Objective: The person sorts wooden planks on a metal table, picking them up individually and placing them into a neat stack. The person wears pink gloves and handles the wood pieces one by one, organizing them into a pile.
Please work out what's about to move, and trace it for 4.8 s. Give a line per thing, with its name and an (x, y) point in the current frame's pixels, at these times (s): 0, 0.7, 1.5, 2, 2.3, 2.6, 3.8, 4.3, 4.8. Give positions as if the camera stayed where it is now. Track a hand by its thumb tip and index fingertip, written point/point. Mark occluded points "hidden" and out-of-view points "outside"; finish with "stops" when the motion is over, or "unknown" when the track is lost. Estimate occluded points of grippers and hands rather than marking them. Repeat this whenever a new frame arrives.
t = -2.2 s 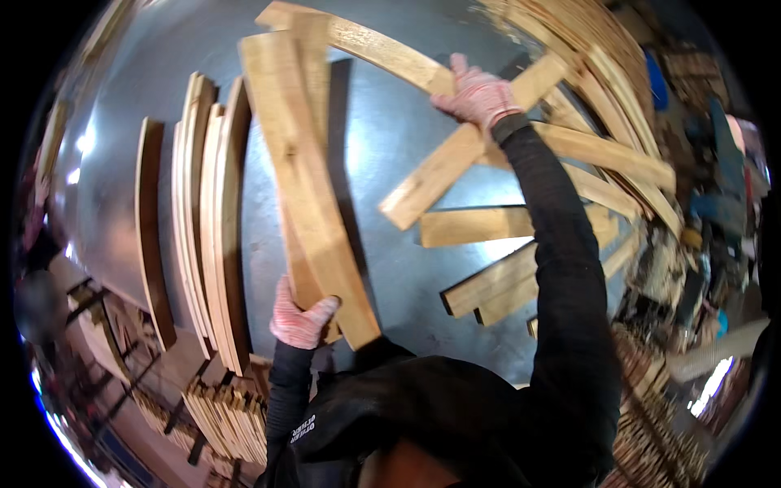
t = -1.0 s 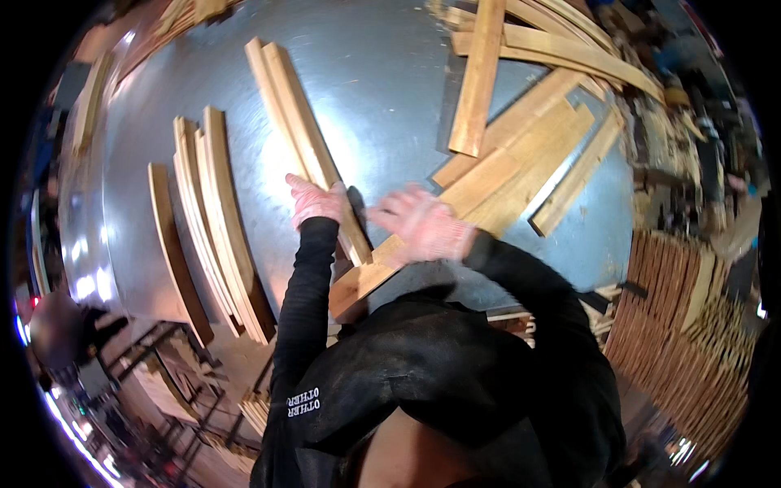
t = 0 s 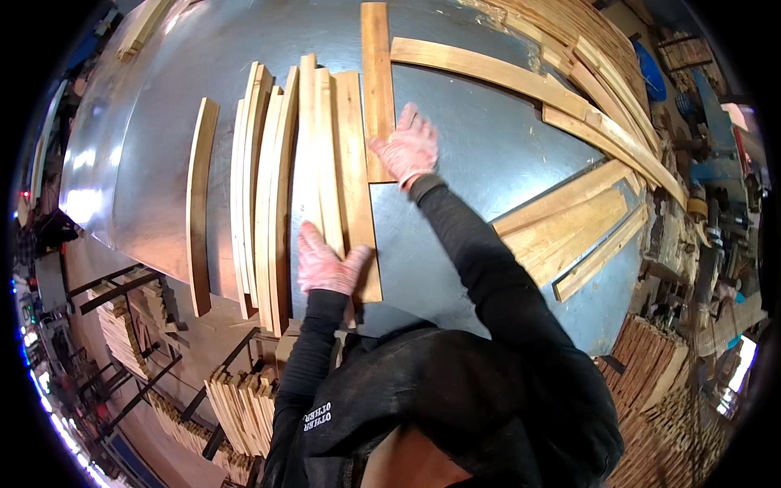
small bundle of wooden planks: (317, 177) (276, 192) (271, 203) hidden hidden hidden hidden hidden hidden
stack of edge-on planks: (264, 189) (264, 189) (242, 205) stops
pale wooden plank: (326, 171) (282, 184) hidden hidden hidden hidden hidden hidden hidden
golden wooden plank: (355, 183) (355, 183) (308, 184) (273, 161) (273, 161) (273, 161) hidden hidden hidden
orange-toned wooden plank: (377, 88) (314, 84) (481, 81) (481, 61) (494, 86) (503, 120) (315, 212) (322, 200) (303, 187)
yellowish wooden plank: (500, 73) (500, 73) (500, 73) (500, 73) (408, 36) (404, 105) (223, 202) (310, 173) (166, 53)
left hand: (365, 249)/(301, 223) (315, 264)/(278, 234) (242, 257)/(219, 247) (359, 145)/(332, 110) (391, 83)/(373, 59) (382, 135)/(402, 139) (236, 254)/(241, 251) (321, 276)/(314, 264) (182, 140)/(179, 138)
right hand: (375, 144)/(413, 110) (355, 162)/(371, 123) (325, 279)/(310, 259) (471, 127)/(511, 113) (500, 145)/(499, 141) (519, 168)/(486, 163) (325, 269)/(342, 237) (341, 271)/(347, 241) (514, 92)/(525, 72)

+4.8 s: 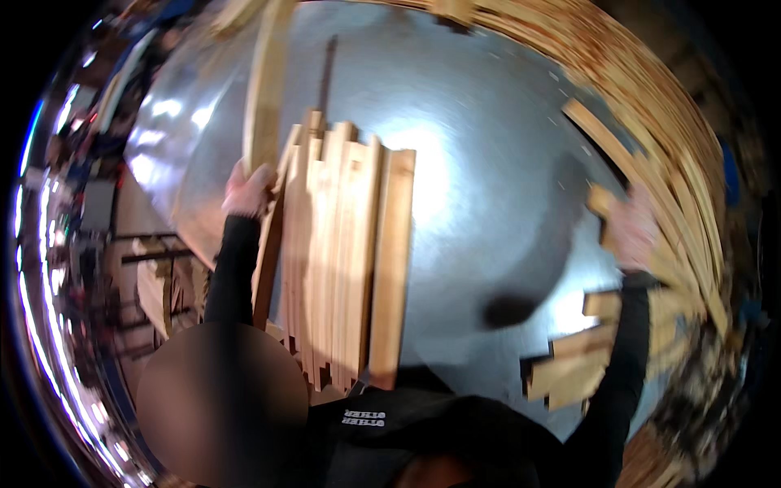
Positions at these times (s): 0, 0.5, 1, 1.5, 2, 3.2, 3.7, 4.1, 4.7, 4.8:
yellowish wooden plank: (267, 79) (288, 43) (321, 66) (321, 66) (321, 66) (321, 66) (321, 66) hidden hidden hidden
tan wooden plank: hidden (639, 140) (596, 229) (575, 322) (503, 303) (331, 67) (331, 67) hidden hidden hidden
wide wooden plank: (610, 146) (610, 146) (574, 204) (586, 268) (554, 298) (517, 240) (445, 229) (431, 232) (436, 252) (428, 260)
light wooden plank: hidden (531, 281) (531, 281) (531, 281) (534, 286) (533, 241) (465, 232) (463, 231) (466, 248) (466, 256)
reddish knotted plank: hidden hidden hidden hidden hidden (508, 112) (407, 79) (417, 71) (474, 172) (491, 213)
left hand: (273, 168)/(270, 162) (280, 86)/(258, 86) (333, 129)/(336, 112) (550, 355)/(548, 335) (416, 314)/(477, 319) (508, 289)/(522, 284) (455, 318)/(462, 298) (449, 313)/(456, 292) (449, 308)/(459, 299) (432, 303)/(452, 297)
right hand: (615, 210)/(629, 189) (651, 187)/(645, 152) (600, 236)/(602, 229) (581, 288)/(597, 264) (532, 368)/(562, 337) (535, 298)/(531, 274) (479, 113)/(482, 85) (483, 112)/(485, 112) (495, 218)/(518, 178) (503, 256)/(530, 215)

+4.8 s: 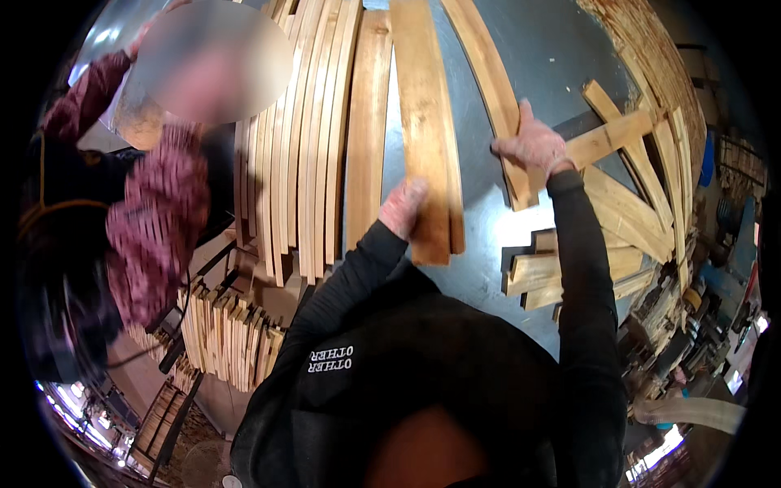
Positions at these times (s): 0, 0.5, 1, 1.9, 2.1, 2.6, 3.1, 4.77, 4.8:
wide wooden plank: (422, 128) (455, 163) (463, 150) (343, 10) outside outside hidden hidden hidden
reddish knotted plank: (492, 95) (518, 150) (517, 129) (543, 118) (538, 137) (538, 137) (492, 138) hidden hidden
long pale plank: hidden hidden hidden (600, 78) (600, 78) (550, 63) (528, 138) hidden hidden
light wooden plank: hidden hidden hidden hidden hidden hidden (607, 187) (540, 185) (524, 184)
left hand: (420, 179)/(438, 177) (447, 199)/(448, 194) (446, 220)/(447, 179) (295, 87)/(291, 75) (220, 33)/(205, 30) (316, 67)/(289, 35) (476, 179)/(439, 137) (456, 223)/(457, 194) (469, 224)/(469, 199)
right hand: (495, 144)/(524, 112) (463, 239)/(452, 216) (489, 216)/(529, 184) (521, 179)/(556, 161) (583, 145)/(616, 130) (553, 103)/(558, 91) (482, 234)/(534, 193) (509, 224)/(522, 204) (491, 236)/(498, 208)

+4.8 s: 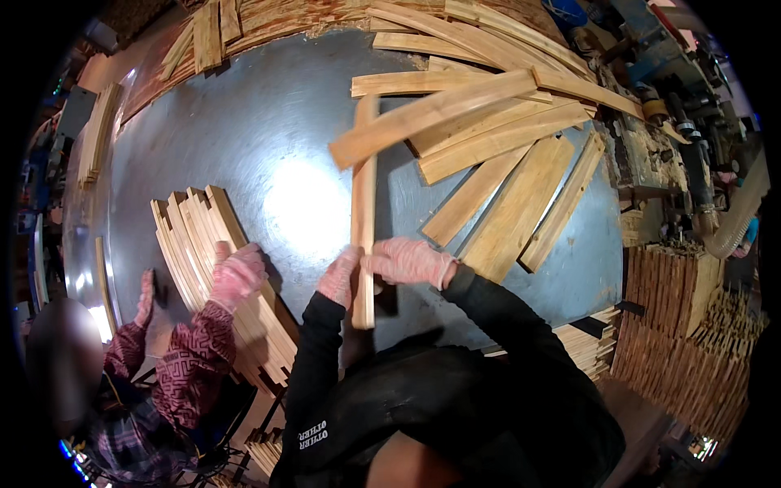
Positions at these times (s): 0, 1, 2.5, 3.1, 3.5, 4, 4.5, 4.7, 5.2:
light wooden plank: (364, 207) (370, 205) (241, 231) (212, 288) stops
tan knotted plank: (433, 113) (354, 209) (272, 271) (217, 283) stops
golden wooden plank: hidden (448, 131) (302, 220) (299, 228) (278, 224) (274, 222) (227, 260) (166, 273) (274, 258)
pale knotted plank: hidden hidden hidden (424, 97) (428, 116) (416, 242) (379, 228) (350, 168) (376, 262)
tan wooden plank: hidden hidden hidden hidden hidden hidden (491, 118) (491, 118) (391, 138)
left hand: (361, 268)/(358, 249) (374, 235)/(375, 233) (297, 301)/(285, 286) (315, 298)/(311, 283) (311, 296)/(315, 292) (304, 296)/(298, 290) (277, 325)/(272, 317) (243, 327)/(234, 317) (321, 328)/(318, 321)
right hand: (375, 264)/(373, 238) (475, 122)/(469, 81) (332, 284)/(337, 241) (337, 270)/(330, 251) (451, 128)/(440, 83) (440, 249)/(421, 210) (359, 239)/(337, 209) (360, 189)/(345, 150) (427, 126)/(409, 95)

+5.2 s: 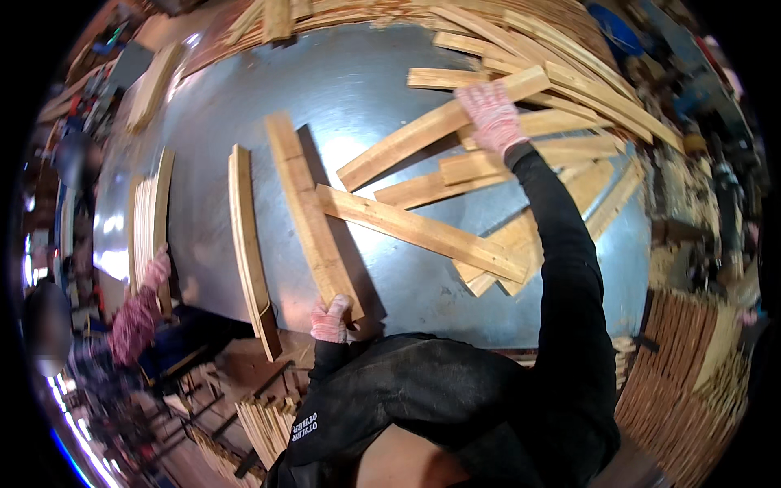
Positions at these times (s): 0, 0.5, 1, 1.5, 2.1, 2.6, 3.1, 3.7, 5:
golden wooden plank: (310, 220) (319, 189) (281, 188) (184, 216) (310, 169) (323, 174) (234, 182) (196, 163) hidden
pale knotted plank: (422, 232) (422, 232) (422, 232) (422, 232) (422, 232) (422, 232) (422, 232) (371, 223) (352, 226)
tan wooden plank: (439, 124) (394, 147) (286, 181) (191, 213) (312, 166) (324, 166) (241, 181) (201, 164) hidden
orange-toned wooden plank: hidden hidden hidden (461, 58) (443, 167) (370, 199) (370, 179) (366, 176) (356, 220)
yellowish wooden plank: hidden hidden hidden hidden (447, 136) (351, 169) (236, 166) (202, 162) hidden
left hand: (342, 297)/(340, 290) (346, 270)/(341, 272) (308, 279)/(301, 261) (200, 277)/(196, 271) (325, 240)/(321, 227) (339, 246)/(339, 237) (247, 213)/(254, 212) (211, 205)/(198, 206) (376, 270)/(366, 259)
right hand: (474, 123)/(460, 91) (405, 170)/(408, 166) (477, 120)/(489, 87) (509, 96)/(512, 58) (453, 174)/(446, 168) (343, 214)/(365, 178) (369, 246)/(383, 197) (419, 259)/(429, 205) (533, 102)/(482, 117)

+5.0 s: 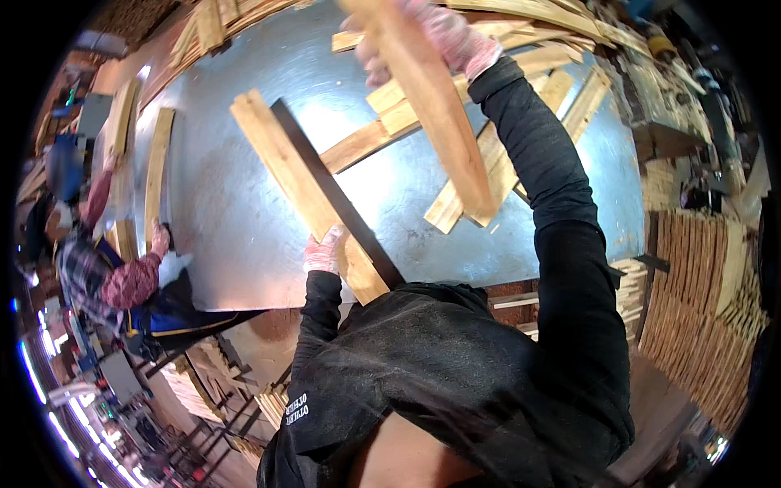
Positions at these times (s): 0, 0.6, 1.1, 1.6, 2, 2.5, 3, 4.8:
pale knotted plank: (303, 195) (313, 177) (256, 230) (247, 243) (257, 232) (250, 234) (244, 228) (160, 217)
orange-toned wooden plank: (307, 189) (330, 179) (267, 230) (258, 241) (275, 227) (264, 229) (254, 229) hidden
wide wooden plank: (430, 98) (344, 178) (275, 228) (265, 239) (287, 222) (273, 228) (260, 229) hidden
yellow knotted plank: (473, 171) (473, 171) (460, 140) (357, 181) (257, 218) (258, 232) (257, 222) hidden
pale yellow plank: (525, 140) (525, 140) (513, 139) (395, 160) (391, 156) (354, 167) (273, 230) hidden
long tan plank: (469, 86) (469, 86) (469, 86) (469, 86) (469, 86) (469, 86) (440, 107) (228, 219)
narrow pale plank: (581, 112) (581, 112) (581, 112) (581, 112) (581, 112) (581, 112) (581, 112) (374, 146)
left hand: (338, 231)/(328, 224) (358, 240)/(348, 225) (285, 266)/(281, 260) (289, 277)/(285, 270) (308, 252)/(299, 255) (302, 263)/(278, 268) (294, 279)/(253, 276) (261, 237)/(247, 238)
right hand: (388, 8)/(354, 44) (338, 112)/(348, 112) (466, 214)/(425, 180) (408, 204)/(391, 162) (306, 208)/(311, 204) (366, 179)/(367, 162) (427, 123)/(439, 88) (403, 178)/(391, 145)

